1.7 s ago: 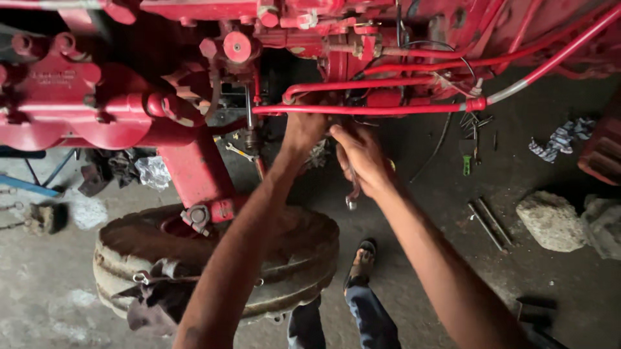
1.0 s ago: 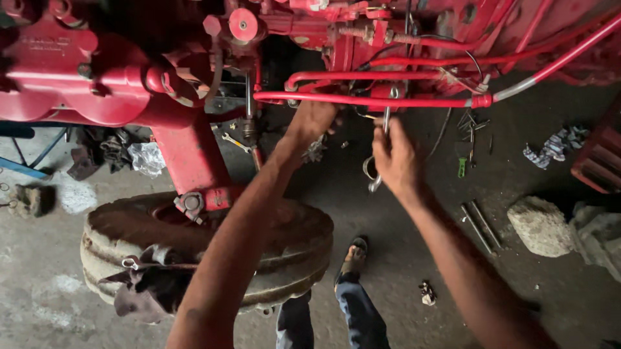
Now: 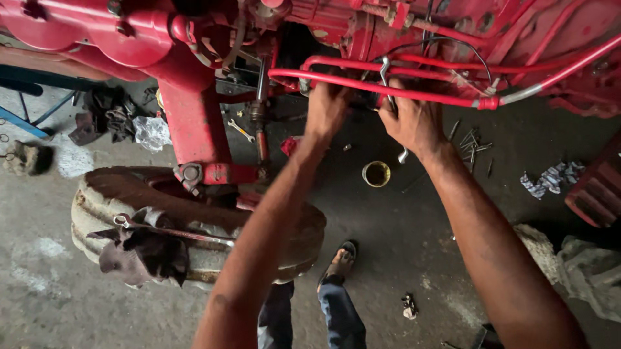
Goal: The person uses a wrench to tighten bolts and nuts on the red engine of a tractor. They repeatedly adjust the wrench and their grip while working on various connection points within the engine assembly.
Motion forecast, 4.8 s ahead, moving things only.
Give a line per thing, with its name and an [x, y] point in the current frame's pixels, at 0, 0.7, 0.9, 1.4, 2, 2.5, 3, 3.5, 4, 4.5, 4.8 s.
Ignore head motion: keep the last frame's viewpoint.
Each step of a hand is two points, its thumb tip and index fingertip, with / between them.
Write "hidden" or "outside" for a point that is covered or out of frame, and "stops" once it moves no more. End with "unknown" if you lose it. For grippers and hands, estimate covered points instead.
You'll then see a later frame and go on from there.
silver offset ring spanner: [393, 107] [394, 108] [394, 106] [394, 108] [381, 120] [324, 130] [331, 158] [320, 137] [327, 130] [336, 156] [325, 174]
left hand: [350, 89]/[348, 80] [350, 92]/[352, 76] [337, 93]/[343, 78] [340, 96]/[346, 81] [342, 95]/[342, 93] [336, 91]/[337, 84] [337, 85]/[339, 83] [334, 88]/[339, 73] [338, 88]/[338, 81] [342, 81]/[342, 75] [345, 91]/[346, 91]
right hand: [387, 100]/[390, 89] [386, 100]/[391, 86] [387, 100]/[391, 85] [387, 100]/[391, 87] [374, 115]/[381, 105] [327, 100]/[332, 94] [331, 116]/[338, 115] [332, 101]/[332, 101] [330, 105]/[338, 100] [338, 115]/[338, 115] [317, 133]/[322, 130]

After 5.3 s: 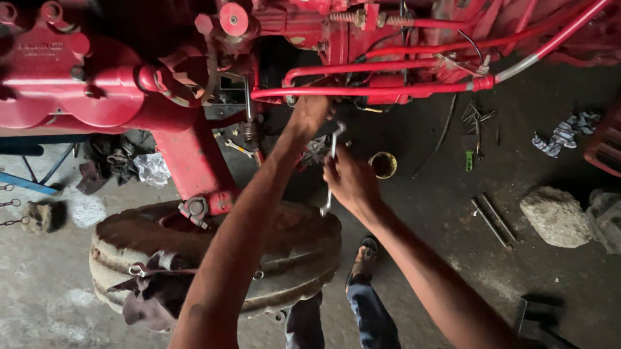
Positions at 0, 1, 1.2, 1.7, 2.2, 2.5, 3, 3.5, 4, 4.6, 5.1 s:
silver offset ring spanner: [331, 170] [344, 156] [329, 159] [323, 133] [348, 155] [325, 138] [340, 158] [330, 198] [352, 194] [172, 279] [178, 279]
left hand: [329, 99]/[333, 101] [326, 95]/[329, 86] [321, 90]/[326, 91] [329, 102]/[328, 84] [322, 97]/[327, 105] [327, 93]/[324, 89] [329, 103]/[335, 98] [326, 94]/[332, 82] [333, 102]/[336, 97] [341, 76]/[339, 79] [340, 82]/[338, 85]
right hand: [325, 160]/[328, 162] [332, 117]/[334, 115] [325, 125]/[324, 126] [312, 103]/[316, 91] [337, 120]/[325, 124] [320, 118]/[328, 103] [328, 119]/[323, 123] [317, 185]/[318, 182] [342, 199]/[339, 194] [196, 295]/[191, 284] [213, 292]/[207, 278]

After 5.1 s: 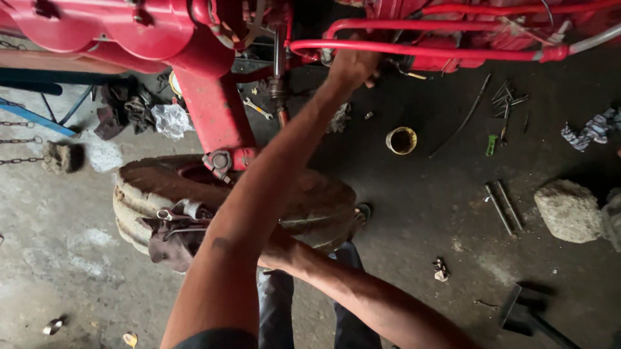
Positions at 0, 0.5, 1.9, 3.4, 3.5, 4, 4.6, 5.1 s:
silver offset ring spanner: [199, 230] [256, 225] stops
red battery cable with metal lug: [519, 10] [519, 10] [519, 10] [602, 14] [611, 13] outside outside outside
left hand: [380, 46]/[376, 50] [372, 49]/[377, 47] [378, 30]/[381, 13] [440, 7]/outside [437, 4]/outside [458, 2]/outside [458, 26]/[458, 15] [459, 264]/[466, 249]
right hand: [232, 246]/[227, 232] [367, 154]/[365, 147] [591, 47]/[578, 50] outside outside outside outside outside

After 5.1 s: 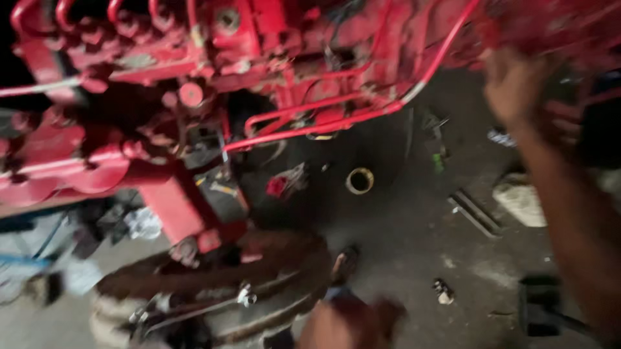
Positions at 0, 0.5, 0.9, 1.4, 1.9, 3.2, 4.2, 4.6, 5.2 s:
red battery cable with metal lug: [488, 34] [500, 63] [471, 104] [400, 117] [375, 115] [361, 117] [352, 123] [346, 121] [344, 120]
left hand: [366, 284]/[370, 270] [481, 50]/[468, 51] [455, 108]/[458, 120] [376, 132]/[383, 138] [355, 129]/[357, 146] [345, 124]/[351, 132] [306, 200]/[308, 192] [284, 182]/[291, 178] [275, 153]/[280, 151]
right hand: [490, 54]/[498, 61] [486, 82]/[487, 74] [487, 104]/[483, 91] [412, 106]/[413, 94] [396, 111]/[393, 96] [368, 125]/[361, 116] [334, 142]/[339, 132] [329, 137]/[332, 132] [327, 128]/[332, 124]

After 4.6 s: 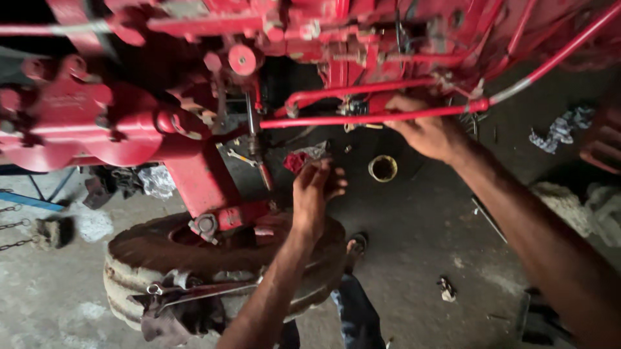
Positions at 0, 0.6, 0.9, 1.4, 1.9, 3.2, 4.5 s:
red battery cable with metal lug: [417, 109] [415, 106] [414, 107] [409, 101] [409, 105] [425, 111] [438, 107]
left hand: [323, 166]/[330, 163] [316, 132]/[321, 129] [327, 164]/[331, 163] [346, 149]/[354, 141] [351, 150]/[358, 137] [339, 109]/[340, 109] [333, 112]/[338, 111]
right hand: [386, 123]/[390, 117] [385, 112]/[390, 108] [387, 117]/[388, 106] [385, 111]/[384, 103] [379, 111]/[380, 103] [387, 117]/[389, 107] [390, 118]/[393, 105]

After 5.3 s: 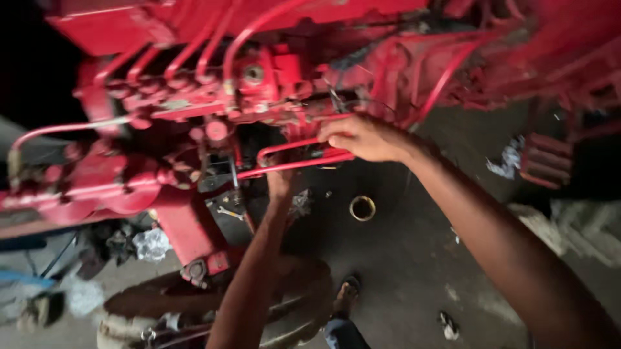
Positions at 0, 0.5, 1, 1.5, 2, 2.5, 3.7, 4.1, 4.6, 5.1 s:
silver double-ended ring spanner: [187, 330] [187, 330] [187, 330] [187, 330] [187, 330] [187, 330] [187, 330] [192, 307] [245, 269] [296, 241]
red battery cable with metal lug: [364, 145] [359, 152] [357, 151] [363, 156] [362, 154] [356, 148] [348, 145] stops
left hand: [301, 153]/[299, 161] [300, 160]/[300, 161] [296, 159]/[299, 157] [305, 157]/[307, 161] [300, 156]/[300, 164] [299, 158]/[298, 159] [225, 285]/[217, 258] [149, 327]/[133, 314] [153, 317]/[151, 301] [260, 207]/[259, 183]
right hand: [333, 146]/[323, 141] [334, 150]/[326, 140] [329, 139]/[319, 135] [333, 148]/[329, 144] [377, 201]/[373, 194] [330, 184]/[323, 169] [212, 306]/[202, 294] [202, 304]/[202, 299] [255, 267]/[243, 265] [296, 240]/[297, 245]

